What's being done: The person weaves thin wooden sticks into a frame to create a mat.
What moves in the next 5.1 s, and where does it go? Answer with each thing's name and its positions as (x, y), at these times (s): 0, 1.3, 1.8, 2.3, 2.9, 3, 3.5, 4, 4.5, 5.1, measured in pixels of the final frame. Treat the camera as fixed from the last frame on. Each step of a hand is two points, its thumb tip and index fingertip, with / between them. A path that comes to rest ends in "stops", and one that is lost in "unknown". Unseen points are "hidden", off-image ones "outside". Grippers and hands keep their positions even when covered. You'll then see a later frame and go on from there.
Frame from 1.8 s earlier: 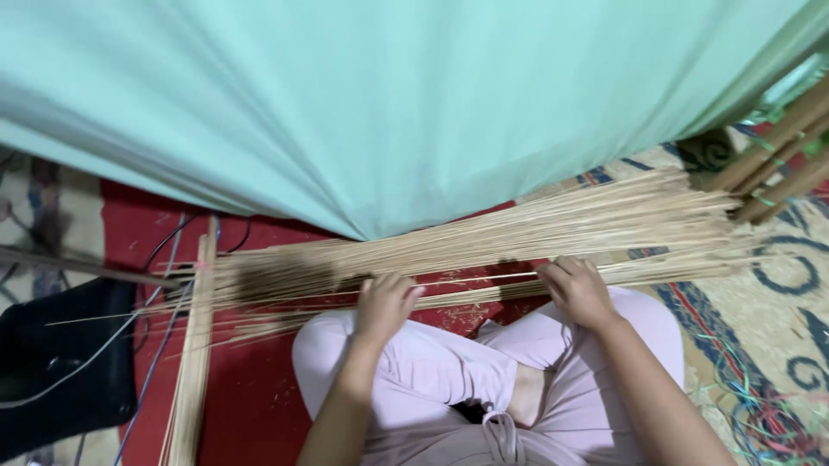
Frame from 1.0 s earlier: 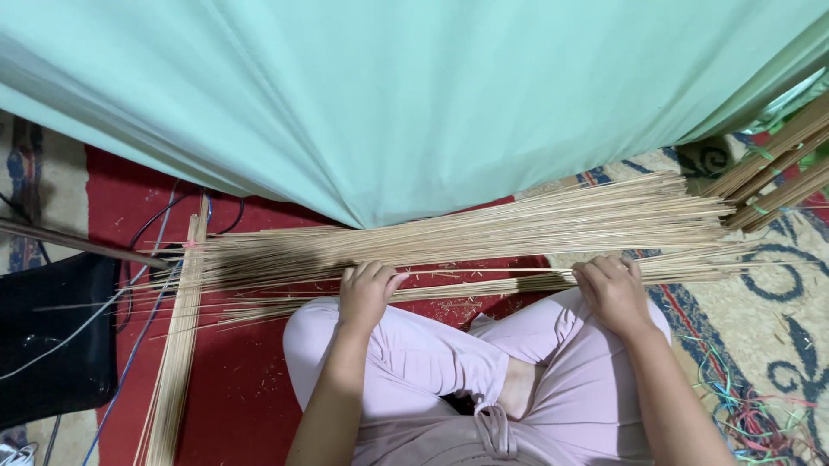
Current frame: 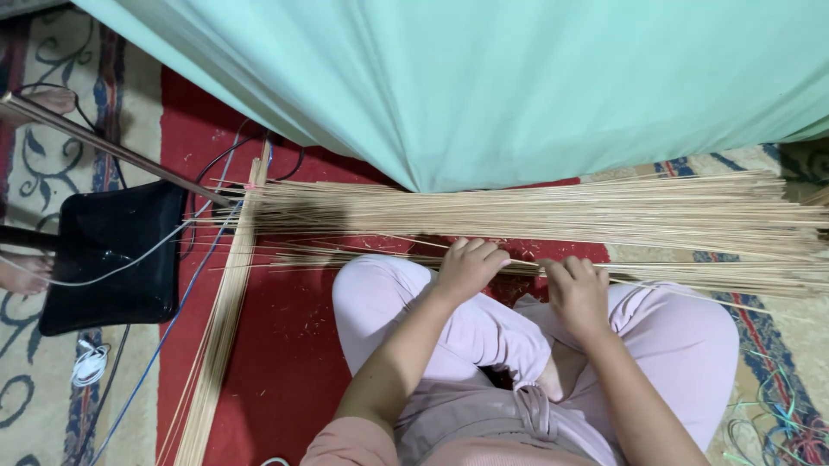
thin wooden stick: (518, 261) (521, 275) (515, 254) (514, 270) (553, 279) (553, 275) (568, 260) (575, 244) (546, 259) hidden
left hand: (508, 260)/(502, 259) (451, 272)/(436, 273) (423, 251)/(413, 249) (495, 276)/(490, 273) (491, 271)/(487, 269) (484, 267)/(483, 265) (330, 242)/(329, 242) (354, 219)/(337, 229) (479, 258)/(474, 262) (467, 275)/(464, 260)
right hand: (551, 278)/(543, 268) (553, 291)/(549, 277) (653, 276)/(650, 269) (547, 285)/(543, 277) (581, 293)/(576, 282) (598, 291)/(590, 279) (690, 284)/(679, 274) (643, 257)/(637, 252) (580, 264)/(578, 259) (579, 279)/(577, 264)

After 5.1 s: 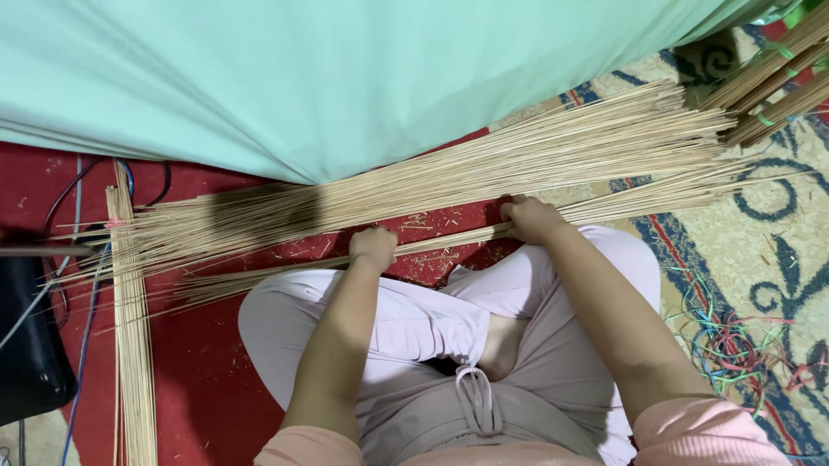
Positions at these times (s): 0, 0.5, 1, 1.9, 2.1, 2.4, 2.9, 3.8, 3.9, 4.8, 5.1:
thin wooden stick: hidden hidden hidden (439, 193) (442, 196) (415, 217) (392, 239) (388, 226) (386, 226) (390, 245) (393, 246)
left hand: (395, 261)/(390, 244) (387, 221)/(383, 216) (395, 212)/(394, 214) (359, 215)/(356, 215) (341, 226)/(338, 224) (363, 251)/(348, 249) (378, 249)/(360, 251) (369, 237)/(357, 235) (368, 237)/(360, 234) (378, 256)/(373, 251) (379, 256)/(372, 251)
right hand: (510, 235)/(506, 218) (504, 202)/(503, 193) (492, 204)/(491, 195) (530, 180)/(520, 174) (537, 187)/(528, 182) (620, 185)/(615, 176) (541, 214)/(536, 206) (553, 209)/(551, 204) (553, 208)/(552, 202) (541, 228)/(539, 224) (541, 229)/(542, 224)

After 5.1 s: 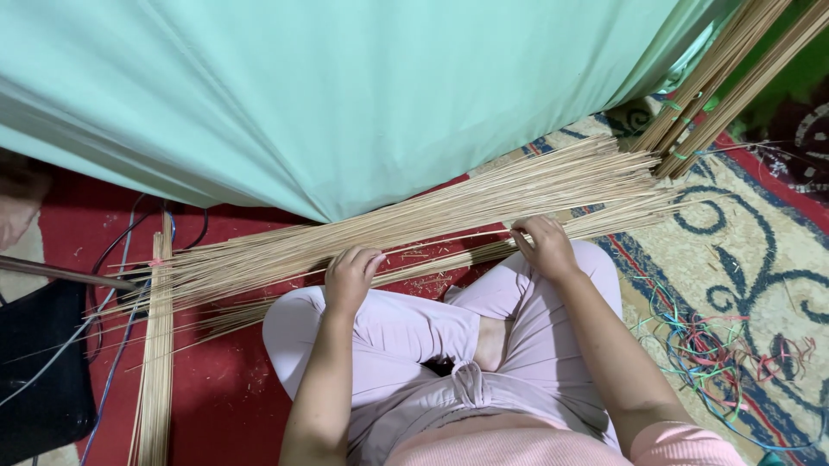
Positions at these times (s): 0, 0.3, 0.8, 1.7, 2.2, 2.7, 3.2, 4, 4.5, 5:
thin wooden stick: (395, 250) (399, 250) (400, 255) (401, 247) (407, 256) (429, 258) (418, 236) (419, 240) (414, 255) (434, 249)
left hand: (385, 258)/(379, 254) (385, 256)/(380, 253) (394, 261)/(391, 257) (390, 253)/(386, 252) (398, 259)/(395, 259) (404, 261)/(402, 259) (342, 255)/(342, 253) (341, 251)/(337, 260) (392, 263)/(387, 262) (405, 260)/(404, 253)
right hand: (512, 232)/(512, 227) (507, 234)/(507, 230) (491, 247)/(485, 243) (547, 234)/(544, 224) (456, 256)/(454, 252) (502, 254)/(502, 248) (555, 229)/(546, 222) (536, 235)/(526, 227) (442, 258)/(430, 249) (487, 245)/(478, 239)

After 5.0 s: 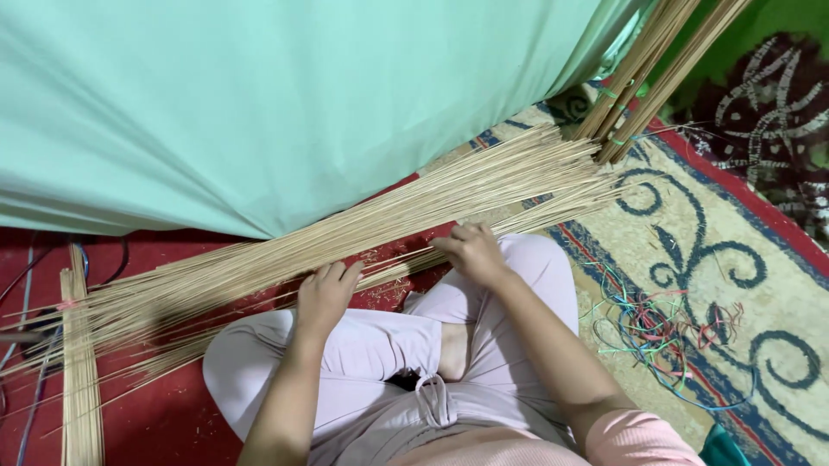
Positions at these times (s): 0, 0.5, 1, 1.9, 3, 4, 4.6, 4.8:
thin wooden stick: (389, 260) (363, 263) (327, 293) (335, 264) (358, 261) (374, 267) (369, 250) (369, 253)
left hand: (359, 275)/(357, 268) (343, 272)/(333, 275) (405, 282)/(400, 280) (320, 274)/(318, 274) (345, 269)/(339, 269) (354, 280)/(353, 278) (247, 301)/(249, 301) (215, 314)/(214, 309)
right hand: (443, 250)/(433, 244) (445, 246)/(439, 241) (417, 280)/(409, 277) (471, 224)/(472, 222) (450, 237)/(443, 229) (433, 257)/(421, 250) (539, 211)/(533, 209) (560, 216)/(552, 214)

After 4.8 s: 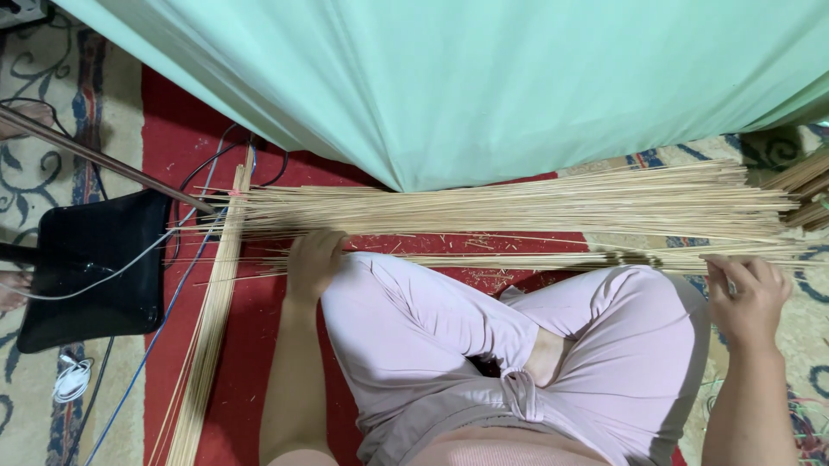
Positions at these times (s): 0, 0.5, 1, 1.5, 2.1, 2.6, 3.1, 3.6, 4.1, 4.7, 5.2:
left hand: (346, 240)/(345, 236) (425, 241)/(417, 233) (449, 240)/(445, 240) (461, 276)/(464, 250) (458, 268)/(459, 254) (457, 271)/(449, 254) (477, 238)/(459, 236) (450, 229)/(451, 228) (451, 224)/(452, 224) (469, 237)/(471, 233) (494, 251)/(487, 246)
right hand: (717, 267)/(707, 261) (611, 260)/(601, 249) (590, 248)/(586, 246) (571, 274)/(571, 254) (581, 276)/(579, 265) (571, 275)/(578, 260) (567, 245)/(569, 240) (564, 237)/(562, 231) (566, 223)/(568, 221) (537, 241)/(530, 232) (547, 255)/(542, 249)

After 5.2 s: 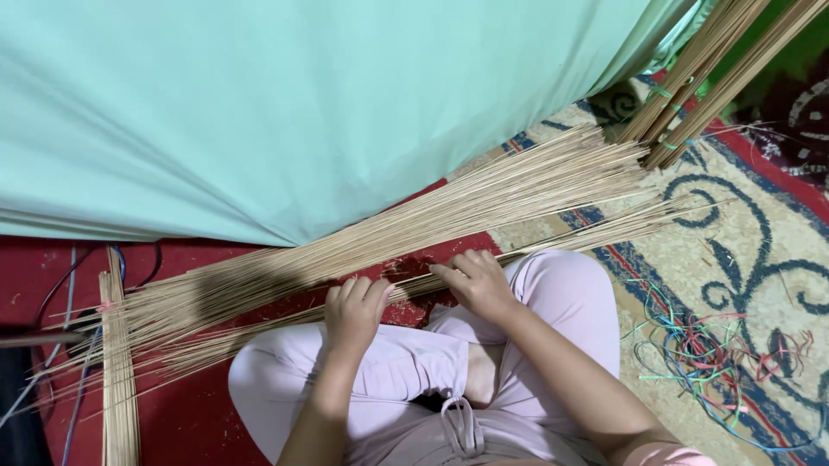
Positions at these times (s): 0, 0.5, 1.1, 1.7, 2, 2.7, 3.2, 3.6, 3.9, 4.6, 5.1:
thin wooden stick: (402, 281) (382, 266) (383, 282) (392, 282) (396, 279) (402, 285) (391, 263) (385, 264) (390, 266) (398, 286) (398, 287)
left hand: (393, 289)/(385, 285) (335, 287)/(330, 287) (378, 288)/(377, 284) (388, 285)/(389, 283) (393, 285)/(389, 285) (399, 286)/(397, 287) (365, 279)/(363, 279) (319, 286)/(317, 289) (326, 291)/(328, 293) (371, 295)/(365, 296) (367, 298)/(359, 299)
right hand: (446, 274)/(440, 270) (495, 244)/(494, 239) (448, 269)/(441, 266) (447, 276)/(442, 269) (453, 274)/(452, 272) (451, 286)/(444, 276) (507, 247)/(500, 237) (542, 239)/(532, 232) (517, 249)/(515, 244) (474, 278)/(467, 272) (473, 276)/(469, 273)

